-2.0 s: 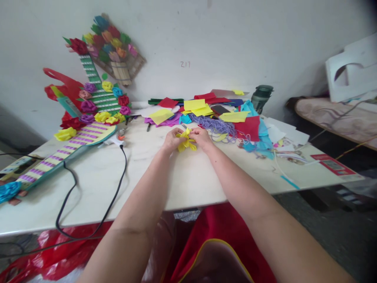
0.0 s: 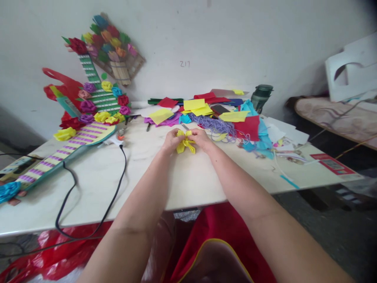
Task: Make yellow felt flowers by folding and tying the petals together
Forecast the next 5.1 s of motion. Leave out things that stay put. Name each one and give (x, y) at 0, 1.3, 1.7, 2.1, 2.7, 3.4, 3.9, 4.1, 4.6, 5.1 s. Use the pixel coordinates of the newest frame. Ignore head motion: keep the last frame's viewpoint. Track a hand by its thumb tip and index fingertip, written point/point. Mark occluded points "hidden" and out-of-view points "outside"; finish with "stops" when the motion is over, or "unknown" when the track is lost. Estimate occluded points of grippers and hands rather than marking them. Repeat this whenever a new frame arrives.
left hand: (186, 137)/(182, 136) (189, 137)/(184, 138) (190, 139)/(185, 136) (186, 139)/(184, 135) (185, 138)/(185, 133) (185, 137)/(185, 130) (180, 126)/(181, 127) (184, 130)/(182, 132) stops

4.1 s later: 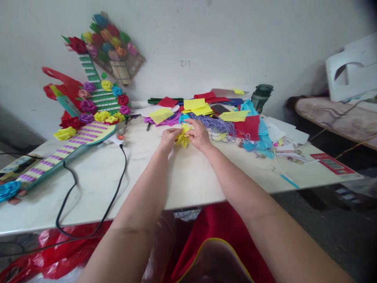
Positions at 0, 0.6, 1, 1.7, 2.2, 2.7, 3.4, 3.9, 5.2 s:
right hand: (189, 135)/(185, 138) (187, 134)/(184, 135) (186, 134)/(185, 137) (186, 136)/(183, 139) (184, 136)/(181, 138) (185, 136)/(183, 139) (186, 136)/(183, 139) (184, 136)/(185, 139) (188, 130)/(187, 127)

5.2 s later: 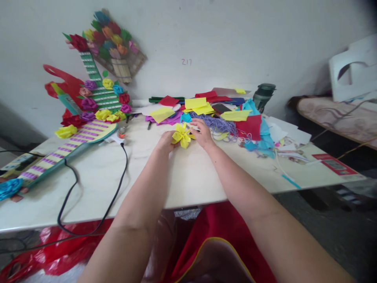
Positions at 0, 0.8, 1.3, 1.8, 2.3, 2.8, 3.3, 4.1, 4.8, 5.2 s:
yellow felt flower: (183, 135) (185, 132) (186, 133) (187, 133) (185, 131) (185, 129) (185, 129) (188, 129) (189, 133) (190, 134)
right hand: (189, 129)/(188, 126) (189, 128)/(190, 125) (190, 128)/(191, 125) (192, 125)/(192, 124) (196, 126)/(196, 127) (193, 128)/(193, 130) (193, 128)/(193, 129) (195, 128)/(195, 127) (193, 130)/(195, 132) (191, 129)/(191, 131)

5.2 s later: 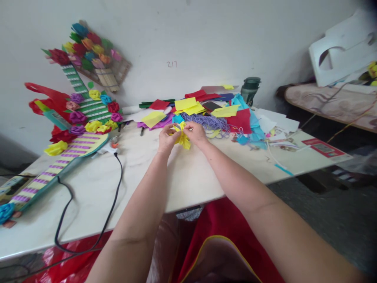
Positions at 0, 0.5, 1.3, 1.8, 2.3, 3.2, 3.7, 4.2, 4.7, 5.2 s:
left hand: (182, 132)/(177, 126) (180, 136)/(177, 130) (177, 137)/(175, 132) (178, 138)/(177, 130) (177, 138)/(177, 130) (178, 138)/(178, 135) stops

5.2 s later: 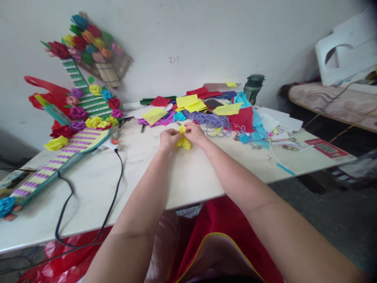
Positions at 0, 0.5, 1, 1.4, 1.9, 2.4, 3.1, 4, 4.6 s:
left hand: (179, 136)/(180, 135) (182, 138)/(179, 135) (182, 137)/(180, 136) (181, 138)/(179, 136) (183, 139)/(181, 136) (183, 138)/(180, 135) (181, 138)/(180, 134) (181, 136)/(182, 132) (182, 134)/(178, 124)

